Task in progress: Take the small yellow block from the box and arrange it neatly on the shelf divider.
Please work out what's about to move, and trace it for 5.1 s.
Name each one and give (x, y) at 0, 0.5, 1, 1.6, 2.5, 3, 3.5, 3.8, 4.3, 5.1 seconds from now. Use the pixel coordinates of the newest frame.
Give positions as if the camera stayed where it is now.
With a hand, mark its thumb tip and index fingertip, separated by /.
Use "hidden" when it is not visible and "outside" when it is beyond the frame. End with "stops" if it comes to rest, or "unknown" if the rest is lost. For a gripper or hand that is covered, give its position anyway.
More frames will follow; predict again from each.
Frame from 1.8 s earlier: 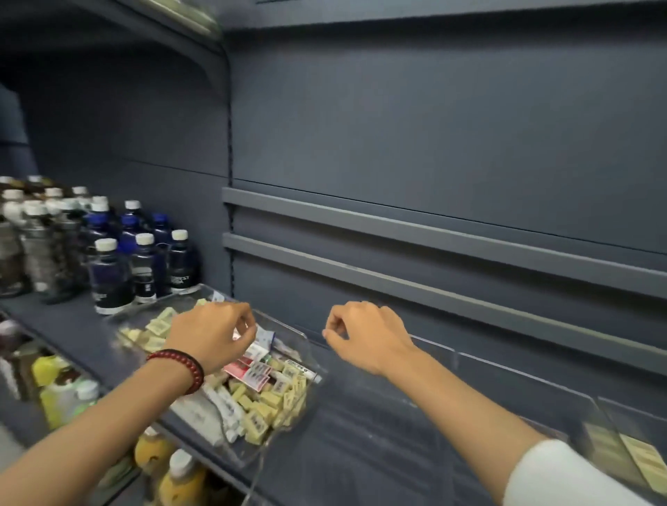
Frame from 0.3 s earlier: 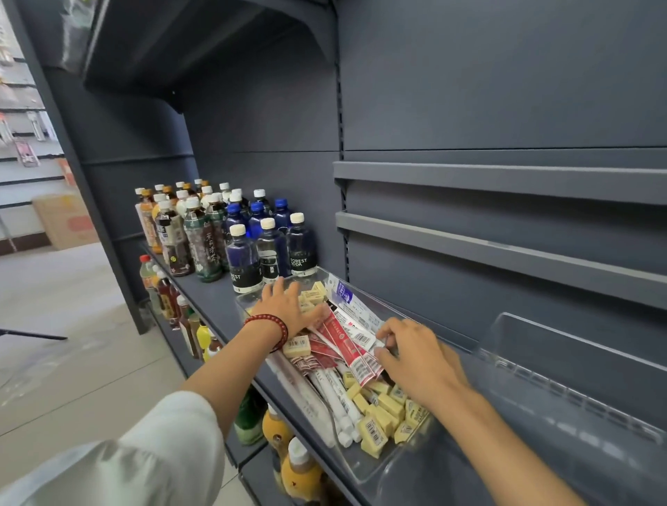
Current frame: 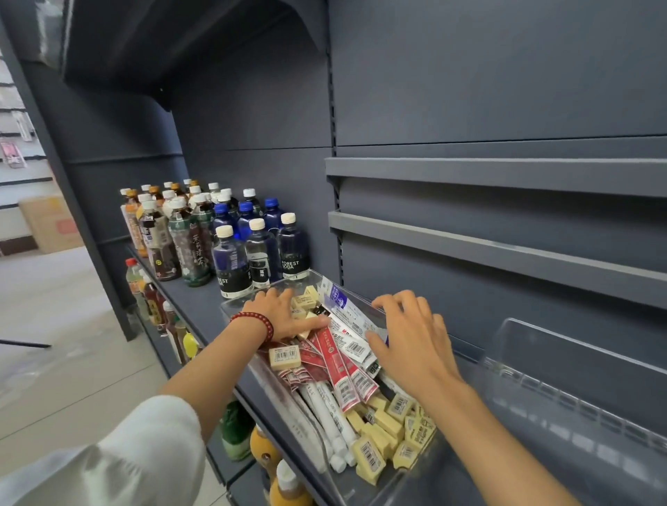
small yellow eraser block: hidden hidden hidden hidden hidden (391, 252) hidden outside outside outside
left hand: (329, 320)/(292, 291) (322, 319)/(300, 298) (319, 318)/(298, 293) (309, 342)/(316, 312) (310, 297)/(304, 279) (415, 268)/(415, 229) unknown
right hand: (363, 319)/(370, 290) (363, 331)/(370, 304) (361, 330)/(369, 300) (363, 331)/(369, 301) (362, 331)/(370, 300) (476, 233)/(462, 226) unknown

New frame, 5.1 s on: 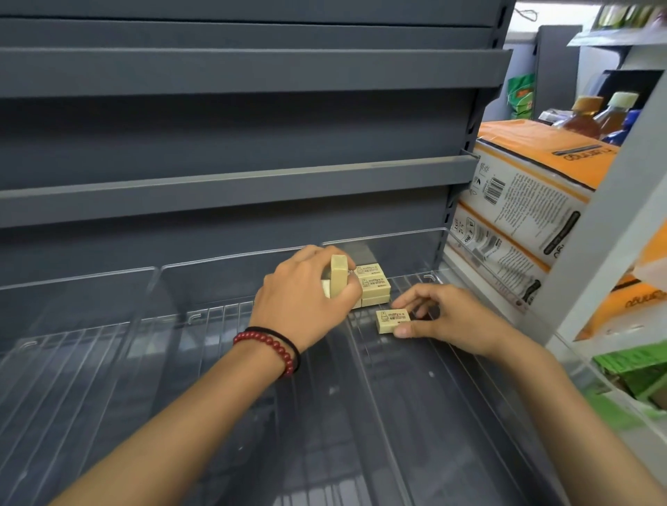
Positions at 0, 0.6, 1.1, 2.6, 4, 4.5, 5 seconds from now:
small yellow eraser block: (393, 320) (356, 310) (359, 318) stops
small yellow eraser block: hidden hidden (365, 275) (361, 310) (397, 313) (357, 307) (357, 305)
small yellow eraser block: (339, 273) (313, 251) (341, 263) (313, 259) (316, 263) (318, 266) (325, 266)
left hand: (353, 273)/(353, 268) (332, 247)/(331, 245) (367, 261)/(368, 252) (325, 258)/(307, 260) (328, 264)/(312, 263) (329, 268)/(313, 264) (333, 276)/(315, 269)
right hand: (393, 332)/(390, 308) (348, 321)/(360, 301) (375, 275)/(358, 265) (365, 330)/(377, 304) (387, 328)/(395, 303) (356, 320)/(349, 300) (334, 288)/(336, 251)

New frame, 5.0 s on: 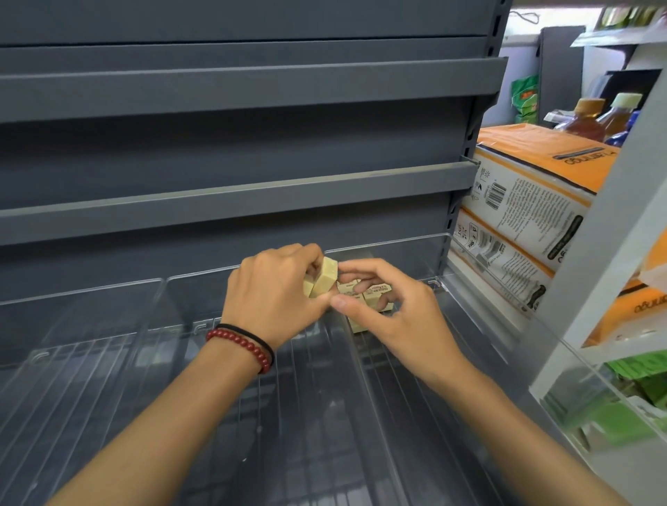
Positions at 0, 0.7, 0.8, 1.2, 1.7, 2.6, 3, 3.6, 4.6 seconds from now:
small yellow eraser block: (326, 275) (382, 272) (387, 294) (392, 321) (384, 315) (383, 320) (383, 320) (383, 320) hidden
small yellow eraser block: hidden (314, 285) (315, 285) (315, 286) (308, 277) (352, 280) (402, 294) (385, 305) (379, 302)
small yellow eraser block: hidden hidden hidden hidden hidden (301, 275) (293, 273) (289, 267) (339, 289)
left hand: (334, 285)/(316, 278) (363, 290)/(323, 279) (352, 279)/(322, 281) (338, 269)/(322, 280) (328, 247)/(318, 282) (336, 240)/(325, 280) (343, 271)/(307, 258) (312, 267)/(299, 250) (336, 253)/(338, 275)
right hand: (334, 298)/(336, 260) (392, 280)/(377, 246) (399, 297)/(378, 275) (399, 332)/(393, 308) (383, 321)/(395, 294) (367, 285)/(366, 258) (410, 270)/(408, 289) (390, 314)/(399, 306) (338, 312)/(340, 270)

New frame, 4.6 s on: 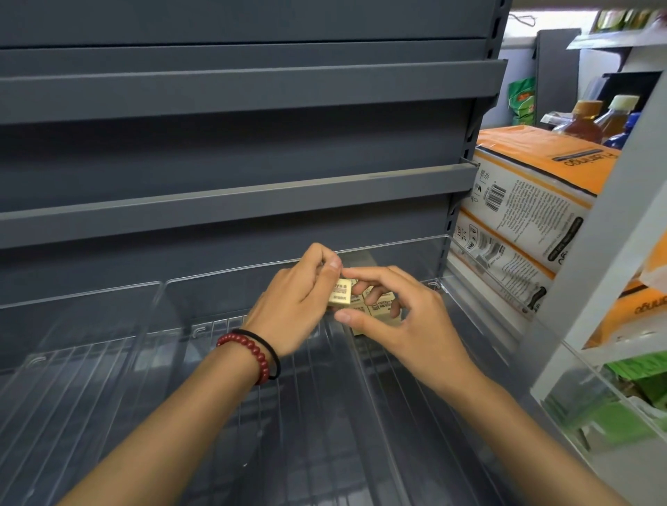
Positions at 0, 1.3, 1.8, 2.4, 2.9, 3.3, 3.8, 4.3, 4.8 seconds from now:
small yellow eraser block: (340, 291) (364, 336) (365, 343) (365, 343) (365, 343) (365, 343) (365, 343) (365, 343) hidden
small yellow eraser block: hidden (299, 255) (332, 262) (362, 282) (364, 318) (366, 330) (364, 329) (364, 330) hidden
left hand: (336, 255)/(338, 277) (316, 253)/(315, 241) (330, 249)/(311, 250) (351, 269)/(357, 256) (324, 270)/(325, 268) (317, 268)/(318, 271) (317, 270)/(315, 276) (315, 284)/(312, 288) (122, 260)/(127, 263)
right hand: (339, 315)/(340, 272) (359, 343)/(369, 326) (362, 293)/(370, 265) (358, 301)/(365, 267) (363, 331)/(363, 303) (360, 346)/(364, 320) (364, 340)/(385, 325) (360, 346)/(375, 331) (234, 278)/(243, 259)

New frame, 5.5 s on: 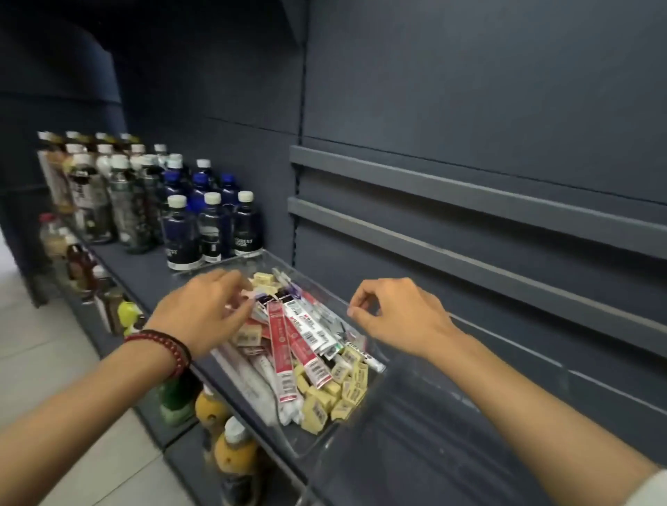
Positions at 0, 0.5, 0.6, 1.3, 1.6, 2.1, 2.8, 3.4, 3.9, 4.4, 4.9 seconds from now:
handful of yellow eraser blocks: hidden hidden hidden hidden hidden (212, 317) (214, 306) (212, 307) (207, 308) (212, 303) (211, 298)
left hand: (256, 299)/(252, 288) (257, 332)/(241, 313) (258, 342)/(241, 325) (243, 275)/(236, 268) (208, 307)/(209, 273) (214, 332)/(217, 288) (206, 326)/(214, 294) (222, 320)/(209, 293) (167, 311)/(177, 300) (205, 315)/(219, 305) (203, 310)/(218, 305)
right hand: (348, 308)/(351, 308) (289, 322)/(288, 321) (291, 319)/(289, 317) (305, 304)/(305, 286) (299, 315)/(301, 287) (297, 319)/(299, 293) (296, 316)/(297, 291) (295, 317)/(296, 292) stops

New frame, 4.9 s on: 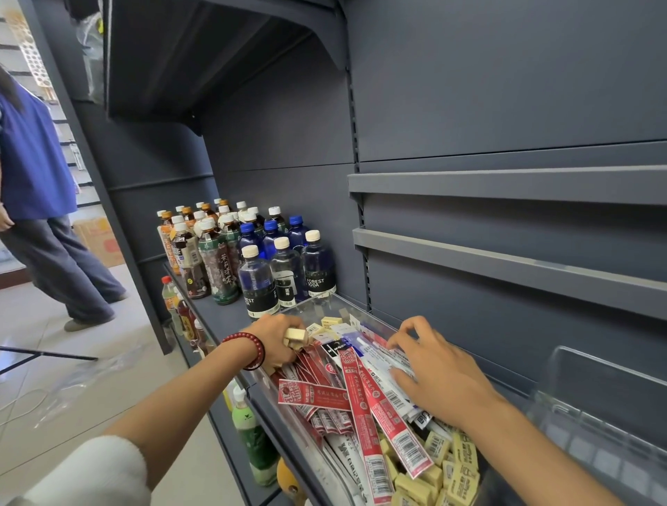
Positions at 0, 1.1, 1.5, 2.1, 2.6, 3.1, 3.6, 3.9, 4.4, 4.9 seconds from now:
handful of yellow eraser blocks: (295, 337) (293, 331) (294, 336) (296, 339) (296, 332) (297, 342) (297, 338) (303, 315) (287, 265) outside
small yellow eraser block: hidden hidden hidden hidden hidden hidden hidden (320, 311) (308, 262) outside
left hand: (289, 351)/(303, 344) (304, 345)/(302, 340) (293, 351)/(300, 342) (299, 358)/(299, 335) (310, 340)/(296, 330) (304, 358)/(303, 341) (305, 350)/(305, 337) (317, 329)/(316, 314) (311, 277)/(305, 261) outside
right hand: (381, 361)/(380, 332) (385, 362)/(381, 334) (385, 364)/(381, 336) (383, 363)/(381, 335) (384, 361)/(381, 336) (383, 362)/(382, 337) (367, 347)/(364, 328) (309, 381)/(310, 366) (338, 320)/(348, 284) outside

